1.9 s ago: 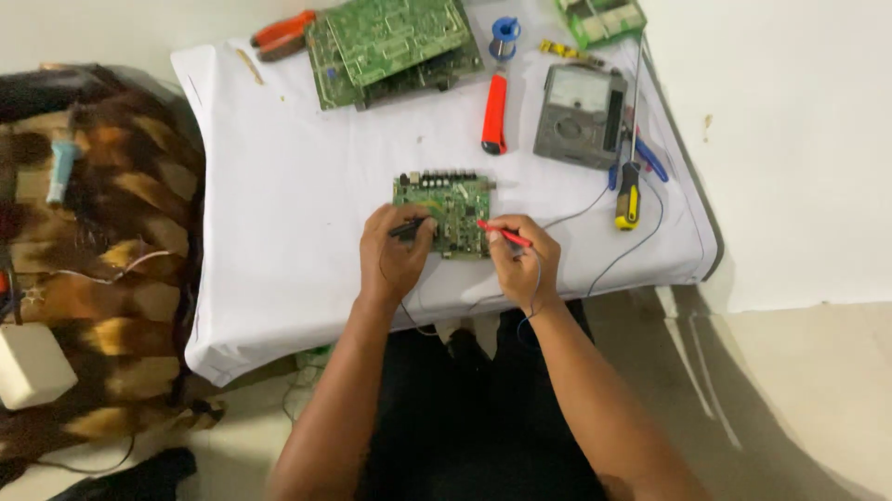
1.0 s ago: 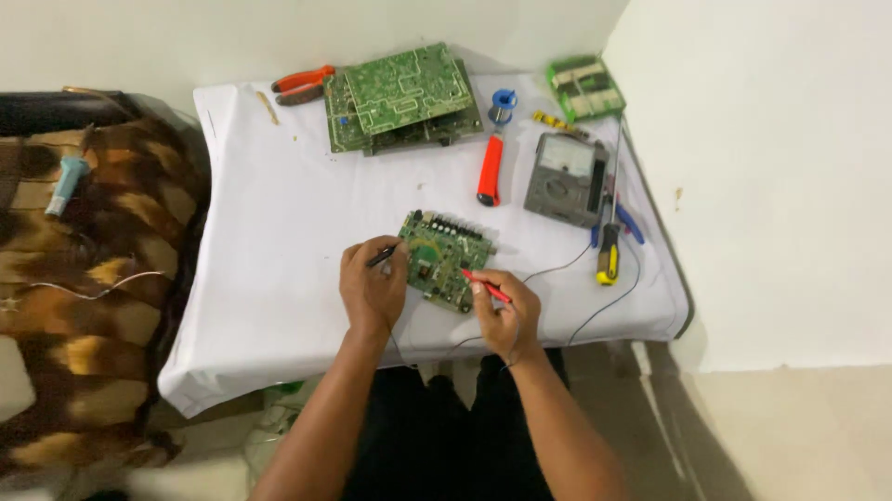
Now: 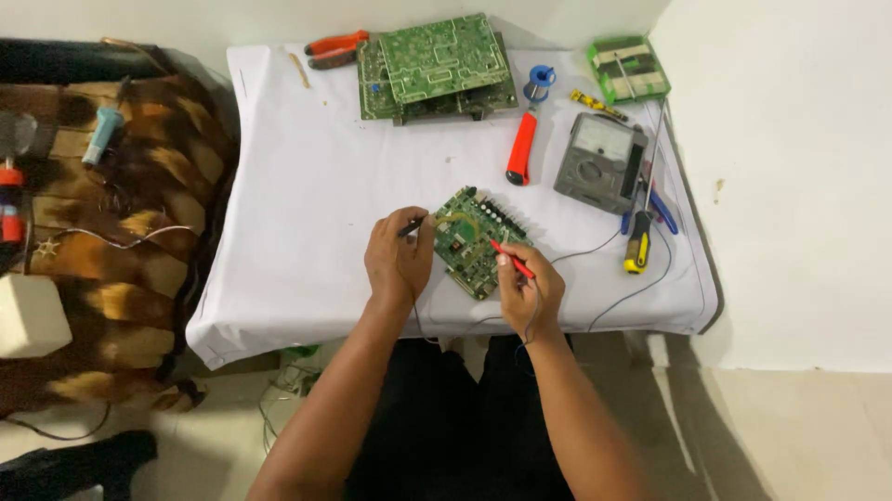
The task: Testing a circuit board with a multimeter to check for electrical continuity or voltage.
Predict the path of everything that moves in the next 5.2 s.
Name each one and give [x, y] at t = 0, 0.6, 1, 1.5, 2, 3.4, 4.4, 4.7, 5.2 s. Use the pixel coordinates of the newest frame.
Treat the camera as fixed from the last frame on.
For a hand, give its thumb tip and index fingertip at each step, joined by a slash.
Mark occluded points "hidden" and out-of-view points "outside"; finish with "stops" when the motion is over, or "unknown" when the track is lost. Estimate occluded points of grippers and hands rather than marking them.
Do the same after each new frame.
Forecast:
black multimeter probe: [411, 227] [434, 245] [438, 249] [438, 249] [437, 248] [431, 242] [428, 240] stops
red multimeter probe: [513, 259] [510, 269] [506, 269] [507, 270] [508, 272] [507, 271] [493, 264] stops
left hand: [429, 222]/[424, 217] [461, 253]/[457, 242] [465, 257]/[462, 246] [464, 258]/[460, 247] [464, 257]/[460, 247] [455, 249]/[453, 239] [447, 250]/[446, 240] [448, 250]/[446, 241] [445, 241]/[442, 232]
right hand: [502, 257]/[503, 251] [498, 266]/[494, 262] [497, 265]/[494, 263] [496, 265]/[493, 263] [498, 268]/[494, 267] [495, 269]/[492, 265] [482, 264]/[482, 257] stops

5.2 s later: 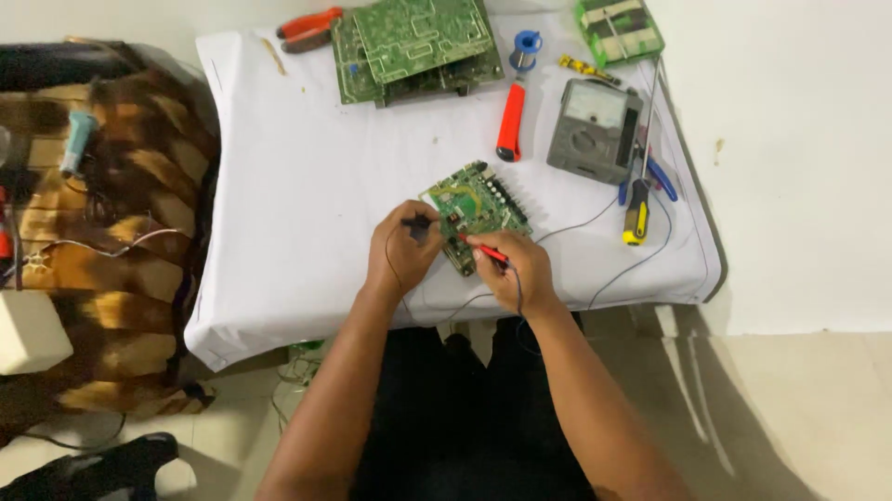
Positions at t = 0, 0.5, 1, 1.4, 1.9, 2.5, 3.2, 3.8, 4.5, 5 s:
right hand: [474, 250]/[470, 242] [473, 244]/[469, 238] [477, 248]/[473, 241] [479, 248]/[474, 243] [477, 248]/[474, 243] [476, 247]/[474, 242] [477, 248]/[473, 243] [488, 245]/[481, 238] [490, 242]/[484, 239] [481, 244]/[476, 237]

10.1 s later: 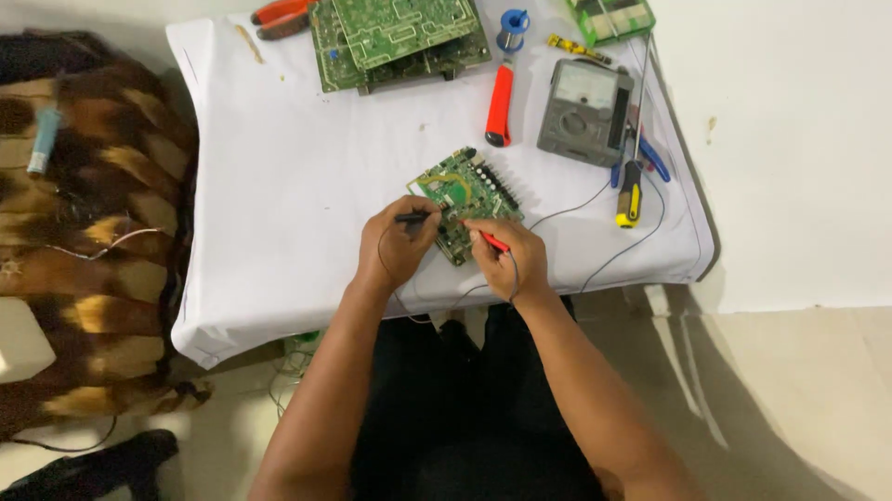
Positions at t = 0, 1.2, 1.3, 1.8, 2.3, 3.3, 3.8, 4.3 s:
small green circuit board: [464, 205] [464, 205] [464, 205] [464, 205] [464, 205] [457, 222] stops
right hand: [471, 232]/[465, 225] [470, 240]/[468, 233] [477, 234]/[472, 227] [495, 229]/[489, 225] [489, 231]/[485, 227] [481, 232]/[481, 224] stops

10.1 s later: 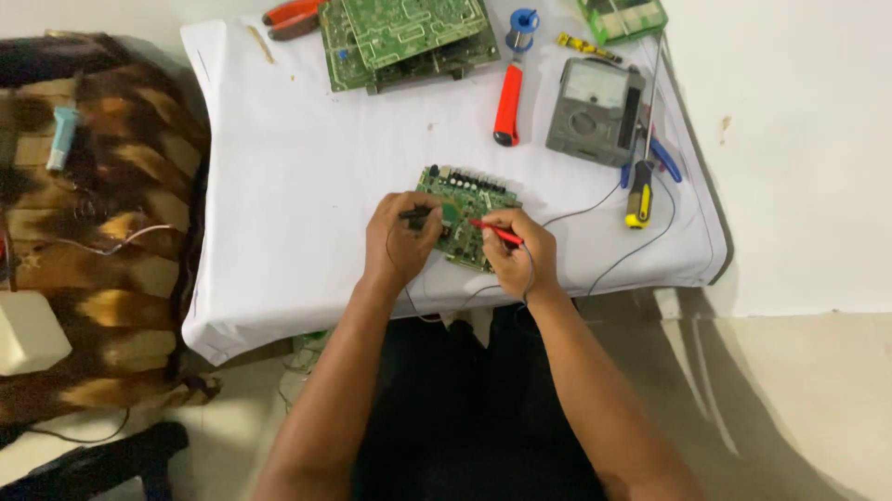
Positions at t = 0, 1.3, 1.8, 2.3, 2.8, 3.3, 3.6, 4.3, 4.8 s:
black multimeter probe: [415, 213] [421, 213] [426, 220] [429, 222] [431, 222] [433, 221] [433, 222] [443, 226] [446, 219]
red multimeter probe: [500, 232] [494, 230] [503, 243] [496, 249] [487, 255] [491, 256] [496, 244] [500, 241] [500, 238]
left hand: [439, 214]/[436, 207] [446, 211]/[439, 202] [454, 221]/[447, 212] [455, 225]/[450, 214] [456, 227]/[449, 216] [457, 225]/[451, 213] [458, 226]/[452, 215] [457, 227]/[464, 211] [463, 214]/[459, 204]
right hand: [486, 233]/[486, 223] [484, 227]/[480, 221] [486, 239]/[486, 240] [481, 242]/[481, 242] [476, 246]/[475, 245] [478, 249]/[475, 244] [485, 242]/[479, 233] [487, 237]/[480, 222] [488, 236]/[481, 222]

